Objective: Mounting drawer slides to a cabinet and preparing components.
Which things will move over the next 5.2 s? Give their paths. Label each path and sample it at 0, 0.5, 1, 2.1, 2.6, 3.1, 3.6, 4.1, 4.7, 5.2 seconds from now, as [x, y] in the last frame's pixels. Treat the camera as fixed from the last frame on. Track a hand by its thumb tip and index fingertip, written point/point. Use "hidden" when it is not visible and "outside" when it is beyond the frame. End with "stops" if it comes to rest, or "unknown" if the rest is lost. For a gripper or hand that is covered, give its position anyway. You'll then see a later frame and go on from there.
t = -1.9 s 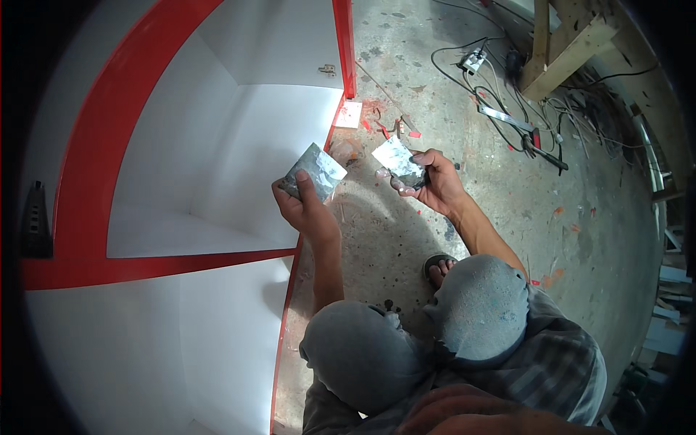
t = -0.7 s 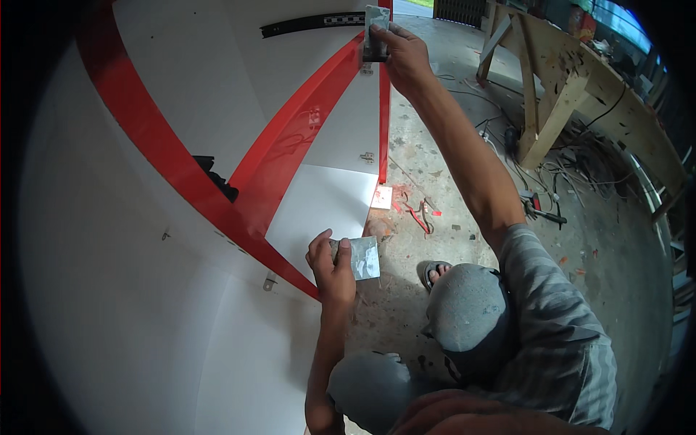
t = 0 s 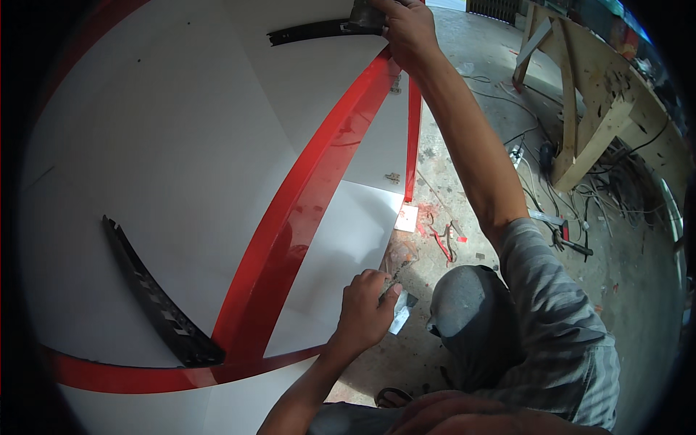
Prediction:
wide metal putty scraper: [399, 308] [397, 296] [388, 288] hidden hidden [339, 275] [336, 290] hidden hidden hidden
narrow metal putty scraper with black grip: [367, 13] hidden hidden [178, 93] [159, 87] [192, 76] [199, 93] [203, 96] [193, 92] [141, 80]
left hand: [395, 288]/[388, 279] [393, 287]/[385, 278] [381, 281]/[373, 275] [346, 295]/[340, 297] [358, 292]/[338, 273] [332, 275]/[326, 276] [330, 288]/[323, 290] [335, 285]/[328, 289] [339, 281]/[331, 284] [294, 307]/[292, 277]
right hand: outside outside outside [171, 106]/[177, 96] [141, 83]/[150, 63] [182, 84]/[189, 68] [195, 102]/[197, 87] [199, 106]/[201, 90] [191, 102]/[191, 91] [138, 92]/[141, 68]

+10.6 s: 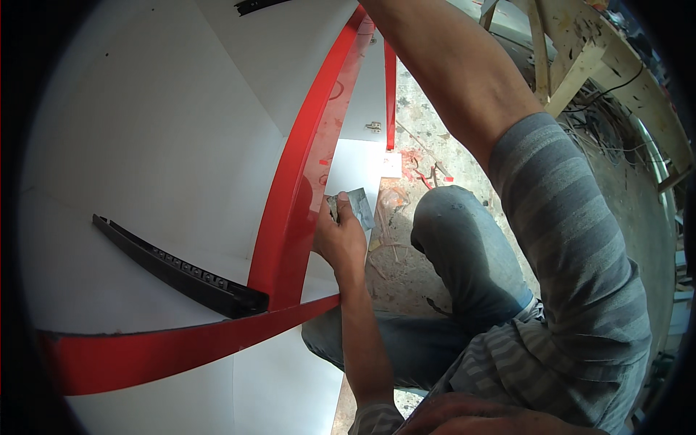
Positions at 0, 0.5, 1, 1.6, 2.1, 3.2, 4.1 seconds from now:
wide metal putty scraper: [352, 210] [344, 213] [377, 187] [383, 204] [389, 186] [370, 181] [384, 191]
narrow metal putty scraper with black grip: hidden hidden [396, 158] [405, 195] [401, 210] [407, 178] [398, 184]
left hand: [341, 194]/[335, 200] [348, 190]/[347, 201] [363, 183]/[358, 186] [371, 201]/[366, 203] [377, 185]/[372, 191] [357, 180]/[351, 188] [378, 187]/[372, 196]

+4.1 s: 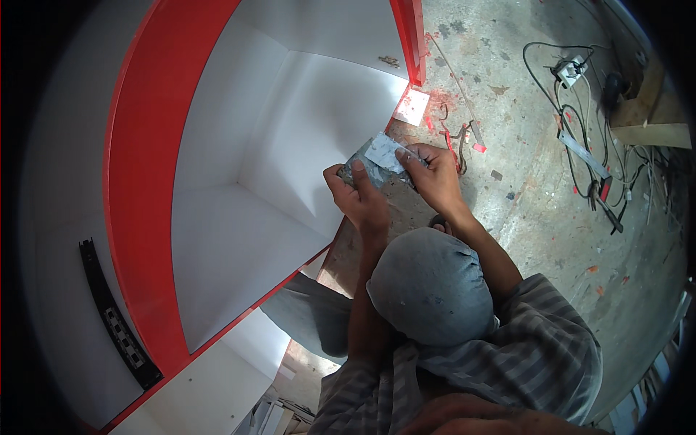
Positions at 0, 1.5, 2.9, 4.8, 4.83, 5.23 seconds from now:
wide metal putty scraper: [367, 165] [350, 169] [344, 152] [266, 167] [265, 161] [270, 161]
narrow metal putty scraper with black grip: [391, 156] [415, 148] [390, 172] [321, 136] [320, 130] [369, 151]
left hand: [357, 162]/[352, 166] [329, 165]/[327, 170] [315, 148]/[317, 148] [248, 170]/[229, 152] [250, 169]/[232, 151] [240, 164]/[235, 151]
right hand: [401, 149]/[398, 160] [421, 161]/[409, 144] [404, 183]/[390, 166] [340, 171]/[307, 147] [343, 173]/[311, 147] [379, 165]/[363, 148]

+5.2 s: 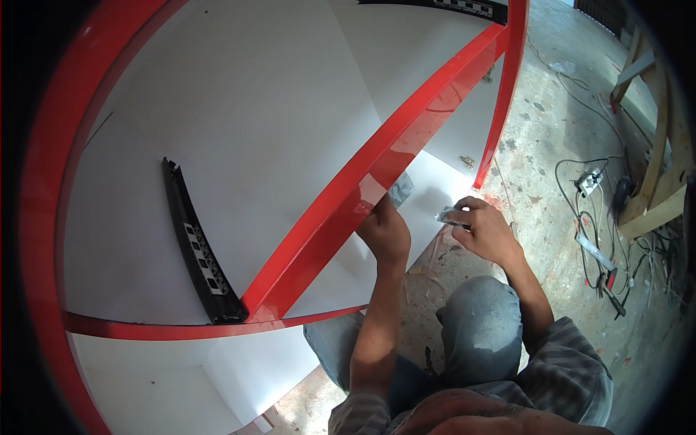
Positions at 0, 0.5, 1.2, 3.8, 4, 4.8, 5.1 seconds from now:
wide metal putty scraper: [400, 190] [370, 245] hidden [315, 249] [317, 246] [317, 249] [319, 253]
narrow metal putty scraper with black grip: [452, 216] [338, 55] outside hidden hidden outside outside
left hand: [379, 182]/[370, 173] [357, 241]/[347, 235] [310, 263]/[311, 259] [315, 254]/[311, 242] [317, 258]/[313, 246] [316, 258]/[309, 255] [315, 260]/[311, 261]
right hand: [457, 228]/[448, 214] [355, 48]/[331, 44] [263, 3]/outside outside outside outside outside

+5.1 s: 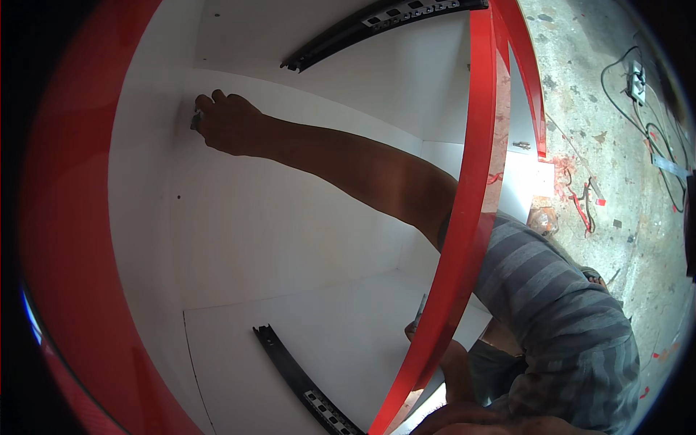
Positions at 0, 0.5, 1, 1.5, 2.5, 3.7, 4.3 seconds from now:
narrow metal putty scraper with black grip: [197, 120] [186, 115] [178, 115] hidden hidden hidden [177, 119]
right hand: [210, 131]/[201, 121] [197, 126]/[187, 117] [193, 132]/[188, 122] [212, 124]/[216, 120] [209, 134]/[211, 131] [211, 136]/[200, 130] [208, 140]/[205, 136]

